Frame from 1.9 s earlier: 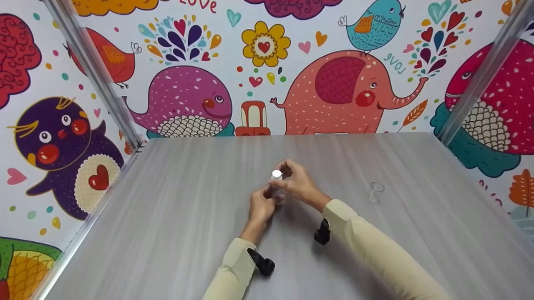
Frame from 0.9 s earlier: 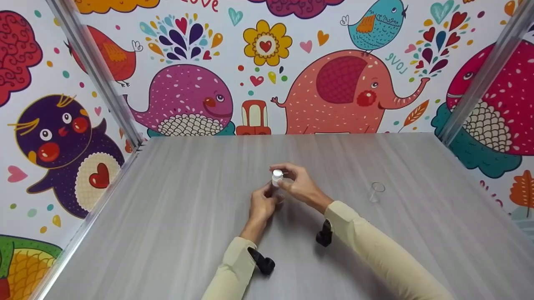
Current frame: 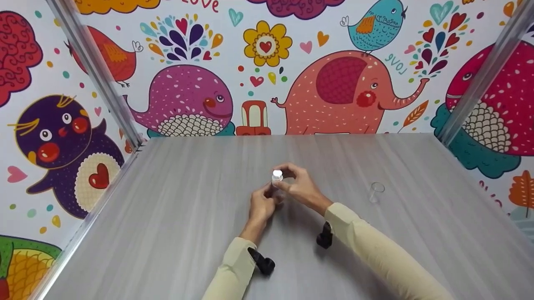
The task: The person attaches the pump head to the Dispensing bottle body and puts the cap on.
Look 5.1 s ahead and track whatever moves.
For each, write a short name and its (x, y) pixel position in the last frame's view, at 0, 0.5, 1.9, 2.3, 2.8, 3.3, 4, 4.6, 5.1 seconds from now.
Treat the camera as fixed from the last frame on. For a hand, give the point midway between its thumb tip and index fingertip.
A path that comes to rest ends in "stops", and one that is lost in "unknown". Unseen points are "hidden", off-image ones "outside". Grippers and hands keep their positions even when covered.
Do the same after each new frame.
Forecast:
right hand: (274, 181) (274, 177) (274, 181) (274, 180) (274, 179) (280, 183) (295, 187) (309, 189) (322, 188)

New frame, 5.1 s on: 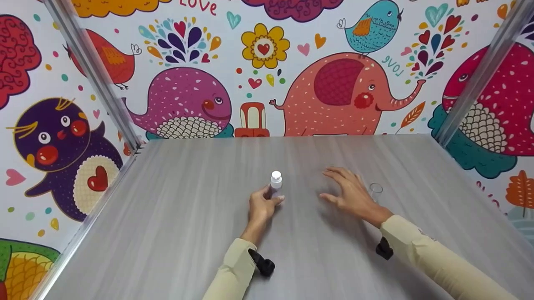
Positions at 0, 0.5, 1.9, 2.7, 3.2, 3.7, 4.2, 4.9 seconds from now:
right hand: (320, 189) (333, 190) (368, 191) (371, 192) (370, 196) (372, 198) (373, 196) (376, 191)

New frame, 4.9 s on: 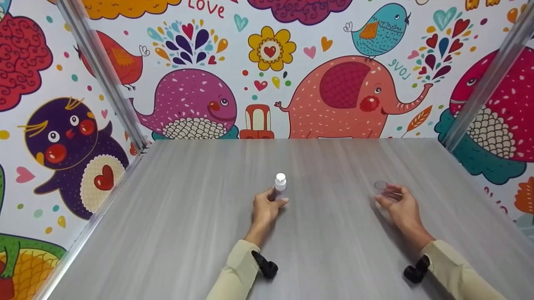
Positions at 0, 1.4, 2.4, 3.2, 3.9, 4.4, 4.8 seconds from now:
clear plastic cap: (380, 190) (373, 180) (364, 178) (353, 178) (343, 178) (334, 178) (325, 178)
right hand: (382, 195) (374, 185) (366, 183) (353, 183) (341, 183) (332, 182) (324, 183)

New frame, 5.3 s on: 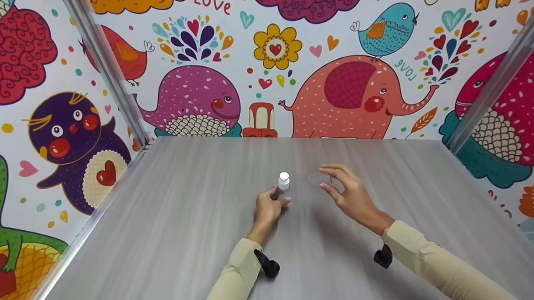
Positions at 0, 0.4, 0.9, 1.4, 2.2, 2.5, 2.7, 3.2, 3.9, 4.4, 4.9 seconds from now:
clear plastic cap: (320, 178) (313, 176) (308, 175) (303, 175) (294, 170) (291, 171) (290, 172) (287, 175) (286, 177) (285, 178) (284, 180)
right hand: (319, 183) (312, 179) (309, 178) (300, 178) (293, 171) (288, 172) (286, 173) (283, 175) (283, 177) (283, 179) (282, 182)

